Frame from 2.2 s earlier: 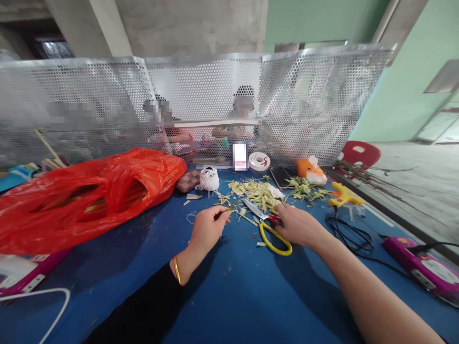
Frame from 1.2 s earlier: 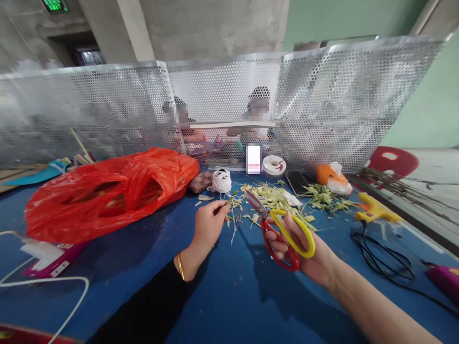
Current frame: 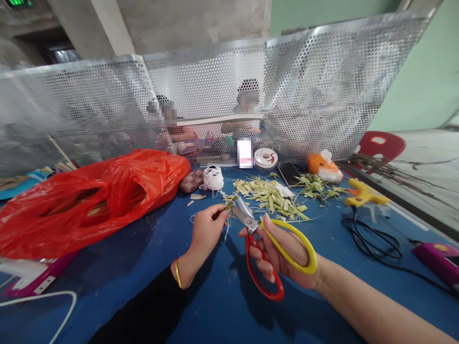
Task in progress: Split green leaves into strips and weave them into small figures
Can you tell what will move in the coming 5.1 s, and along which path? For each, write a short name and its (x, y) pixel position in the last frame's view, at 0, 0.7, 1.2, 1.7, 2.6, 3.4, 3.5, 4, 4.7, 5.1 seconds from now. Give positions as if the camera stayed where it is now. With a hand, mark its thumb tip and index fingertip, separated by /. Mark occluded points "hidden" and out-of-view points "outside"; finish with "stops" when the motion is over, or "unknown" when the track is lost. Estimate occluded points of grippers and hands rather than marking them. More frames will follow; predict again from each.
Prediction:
scissors with red and yellow handles: (263, 239) (263, 239) (277, 217) (282, 213) (287, 213) stops
bunch of green leaf strips: (222, 210) (223, 209) (223, 210) (222, 229) (237, 224) (242, 219) (242, 220) (260, 223) (265, 214) (262, 213)
left hand: (229, 210)/(231, 209) (230, 211)/(231, 209) (231, 209)/(232, 209) (225, 207)/(226, 204) (225, 205)/(229, 212) (224, 204)/(226, 214) (225, 205)/(224, 214) (244, 229)/(245, 236) (259, 239)/(257, 237) (253, 230)/(256, 236)
right hand: (261, 213)/(242, 234) (257, 217)/(244, 232) (262, 211)/(261, 217) (283, 214)/(284, 211) (247, 229)/(257, 242) (255, 222)/(265, 233) (257, 222)/(266, 233) (278, 205)/(277, 200) (253, 222)/(259, 229) (252, 222)/(260, 234)

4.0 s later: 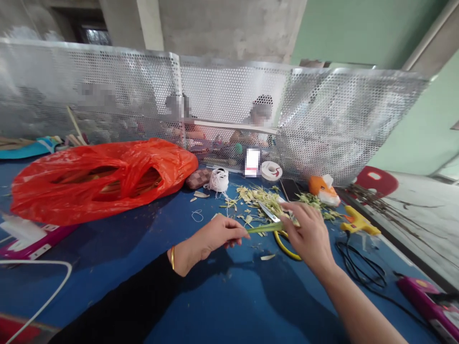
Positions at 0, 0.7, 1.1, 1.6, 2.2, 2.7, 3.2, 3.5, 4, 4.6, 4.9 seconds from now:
bunch of green leaf strips: (264, 228) (270, 221) (268, 220) (267, 218) (264, 218) (264, 219) (262, 218) (261, 222) (260, 220) (258, 222) (257, 225)
left hand: (248, 231)/(248, 238) (261, 243)/(258, 242) (257, 234)/(257, 240) (257, 234)/(257, 240) (256, 232)/(253, 235) (255, 232)/(250, 234) (252, 229)/(250, 236) (253, 229)/(250, 236) (260, 234)/(255, 238) (257, 232)/(251, 236) (256, 232)/(252, 232)
right hand: (284, 214)/(282, 210) (259, 226)/(262, 234) (259, 226)/(263, 239) (258, 228)/(263, 237) (262, 227)/(262, 229) (262, 226)/(263, 233) (263, 223)/(261, 231) (265, 223)/(263, 231) (261, 226)/(262, 233) (257, 230)/(262, 240) (257, 232)/(256, 233)

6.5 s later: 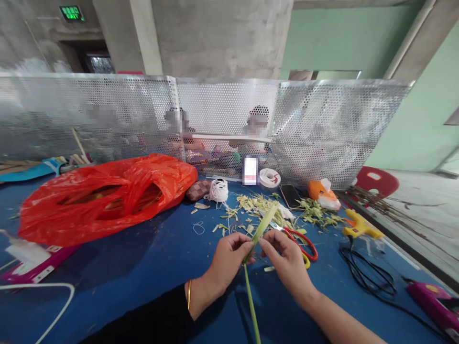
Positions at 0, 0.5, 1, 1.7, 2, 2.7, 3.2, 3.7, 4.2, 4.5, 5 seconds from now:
bunch of green leaf strips: (251, 248) (255, 251) (247, 246) (251, 253) (254, 247) (250, 254) (243, 247) (250, 257) (251, 256) (259, 256) (258, 262)
left hand: (256, 244)/(254, 249) (260, 249)/(259, 255) (243, 228)/(239, 233) (249, 232)/(247, 235) (251, 232)/(250, 235) (260, 247)/(258, 245) (253, 244)/(252, 245) (254, 244)/(250, 251) (260, 248)/(253, 254) (263, 249)/(258, 250) (264, 256)/(259, 253)
right hand: (260, 239)/(265, 250) (261, 239)/(266, 251) (268, 235)/(266, 239) (259, 247)/(257, 250) (250, 254)/(254, 258) (259, 248)/(254, 240) (260, 244)/(257, 241) (258, 253)/(250, 248) (258, 253)/(256, 261) (261, 239)/(265, 247) (265, 236)/(269, 243)

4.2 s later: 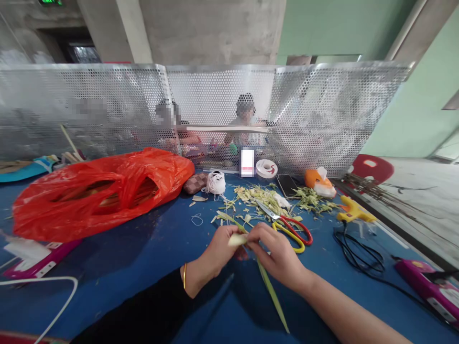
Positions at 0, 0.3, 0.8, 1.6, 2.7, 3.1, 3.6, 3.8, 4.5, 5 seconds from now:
bunch of green leaf strips: (247, 243) (255, 242) (254, 248) (256, 243) (245, 237) (240, 235) stops
left hand: (256, 235)/(250, 241) (258, 236)/(254, 237) (259, 242)/(255, 239) (259, 237)/(254, 239) (251, 232)/(245, 228) (247, 227)/(244, 229) (247, 224)/(243, 226) (251, 228)/(248, 230) (249, 229)/(250, 228) (248, 234)/(250, 226)
right hand: (253, 240)/(251, 247) (256, 226)/(261, 233) (260, 224)/(264, 230) (254, 229)/(256, 235) (257, 235)/(260, 241) (258, 237)/(259, 242) (255, 241)/(256, 247) (258, 233)/(256, 223) (260, 230)/(253, 230) (259, 229)/(254, 230)

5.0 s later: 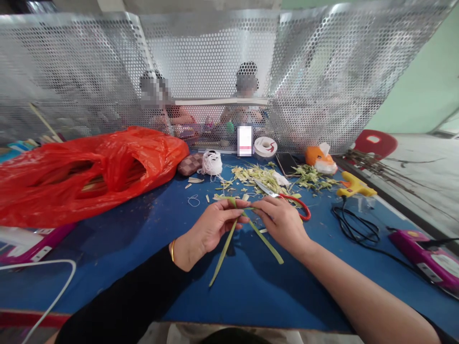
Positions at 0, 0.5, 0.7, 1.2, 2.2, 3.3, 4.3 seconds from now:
bunch of green leaf strips: (239, 213) (246, 224) (246, 223) (247, 233) (240, 218) (236, 237) (240, 213)
left hand: (244, 212)/(246, 205) (251, 226)/(252, 219) (252, 226)/(253, 218) (250, 229)/(256, 223) (243, 212)/(244, 204) (240, 204)/(252, 211) (240, 208)/(249, 202)
right hand: (256, 207)/(250, 208) (258, 206)/(252, 206) (260, 206)/(249, 206) (248, 224)/(242, 228) (251, 219)/(247, 210) (238, 234)/(229, 235) (258, 212)/(250, 209)

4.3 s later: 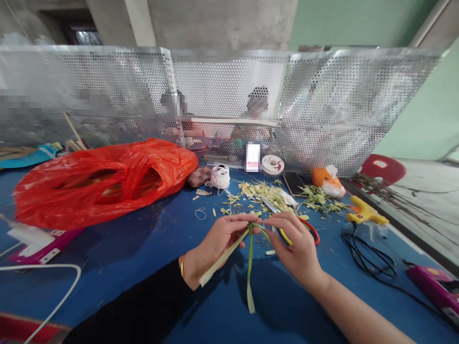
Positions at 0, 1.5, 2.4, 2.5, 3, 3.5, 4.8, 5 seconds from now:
bunch of green leaf strips: (250, 230) (246, 238) (257, 233) (257, 233) (257, 238) (250, 229) (258, 239) (259, 238)
left hand: (250, 225)/(258, 219) (259, 228)/(255, 231) (259, 228)/(258, 230) (259, 228)/(257, 230) (259, 235)/(254, 233) (251, 226)/(249, 223) (269, 238)/(261, 230) (266, 237)/(264, 231)
right hand: (268, 231)/(261, 227) (244, 259)/(236, 257) (261, 221)/(264, 230) (261, 221)/(264, 230) (256, 227)/(266, 236) (262, 240)/(247, 239) (257, 226)/(264, 240) (260, 225)/(257, 235)

